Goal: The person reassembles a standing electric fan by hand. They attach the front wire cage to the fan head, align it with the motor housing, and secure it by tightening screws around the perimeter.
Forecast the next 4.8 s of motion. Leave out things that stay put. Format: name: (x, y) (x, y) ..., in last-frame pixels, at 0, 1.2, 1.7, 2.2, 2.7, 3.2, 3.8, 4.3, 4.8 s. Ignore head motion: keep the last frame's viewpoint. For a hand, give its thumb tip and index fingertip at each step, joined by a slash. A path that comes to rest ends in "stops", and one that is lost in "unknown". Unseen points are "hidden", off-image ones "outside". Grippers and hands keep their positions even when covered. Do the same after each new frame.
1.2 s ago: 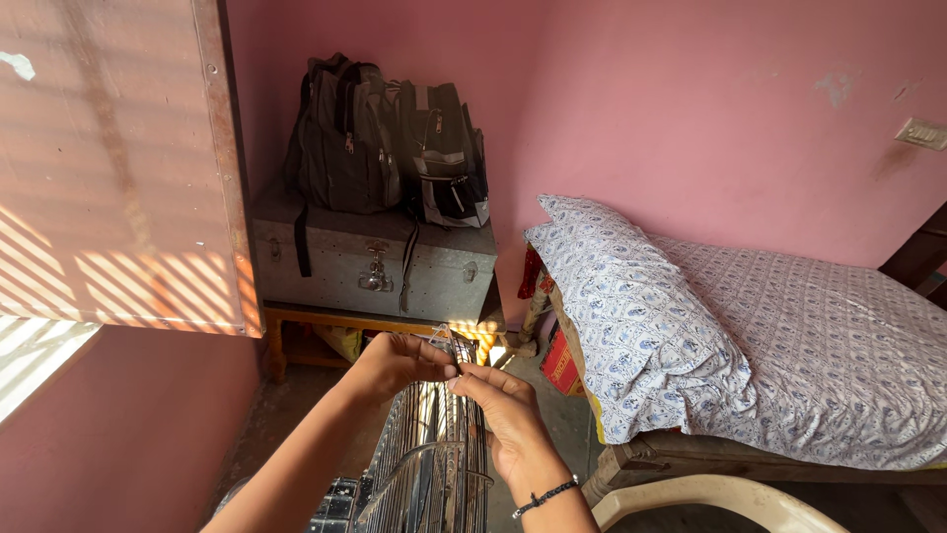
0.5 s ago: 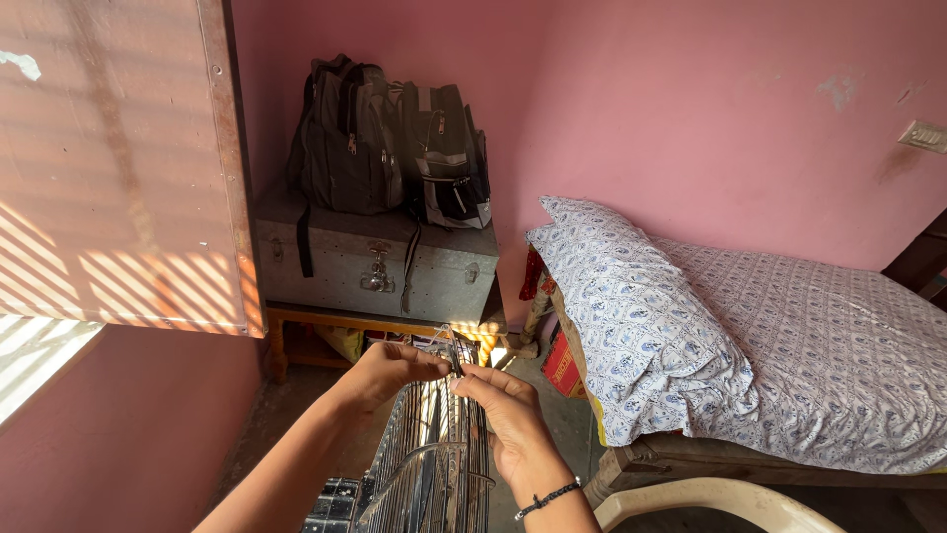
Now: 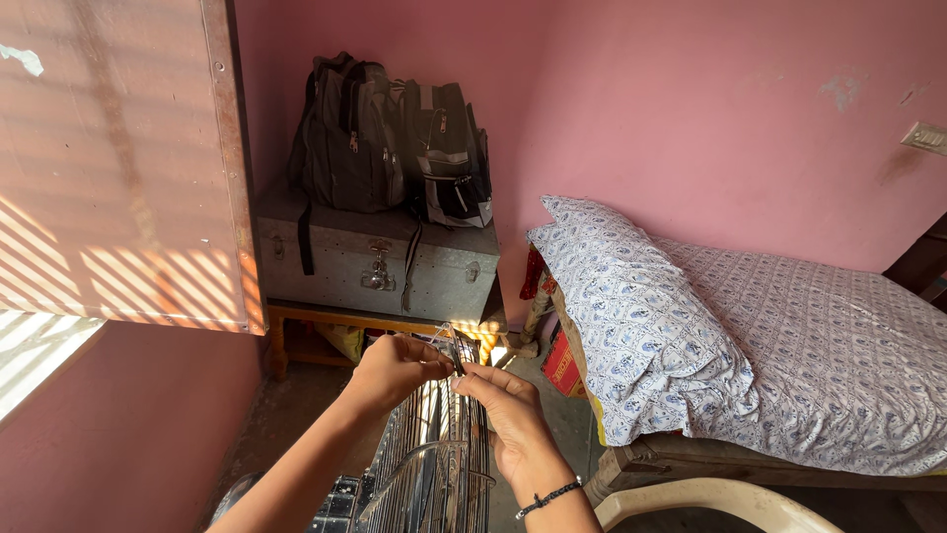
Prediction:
left hand: (446, 371)/(443, 370) (445, 371)/(443, 368) (446, 376)/(445, 369) (445, 362)/(442, 363) (447, 370)/(445, 365) (452, 366)/(445, 361) (440, 362)/(436, 361) (423, 365)/(424, 363) (192, 407)/(151, 363)
right hand: (459, 381)/(460, 373) (460, 383)/(459, 373) (459, 383)/(459, 375) (460, 383)/(460, 374) (460, 382)/(460, 373) (461, 384)/(462, 373) (459, 384)/(460, 374) (465, 385)/(466, 372) (490, 374)/(490, 363)

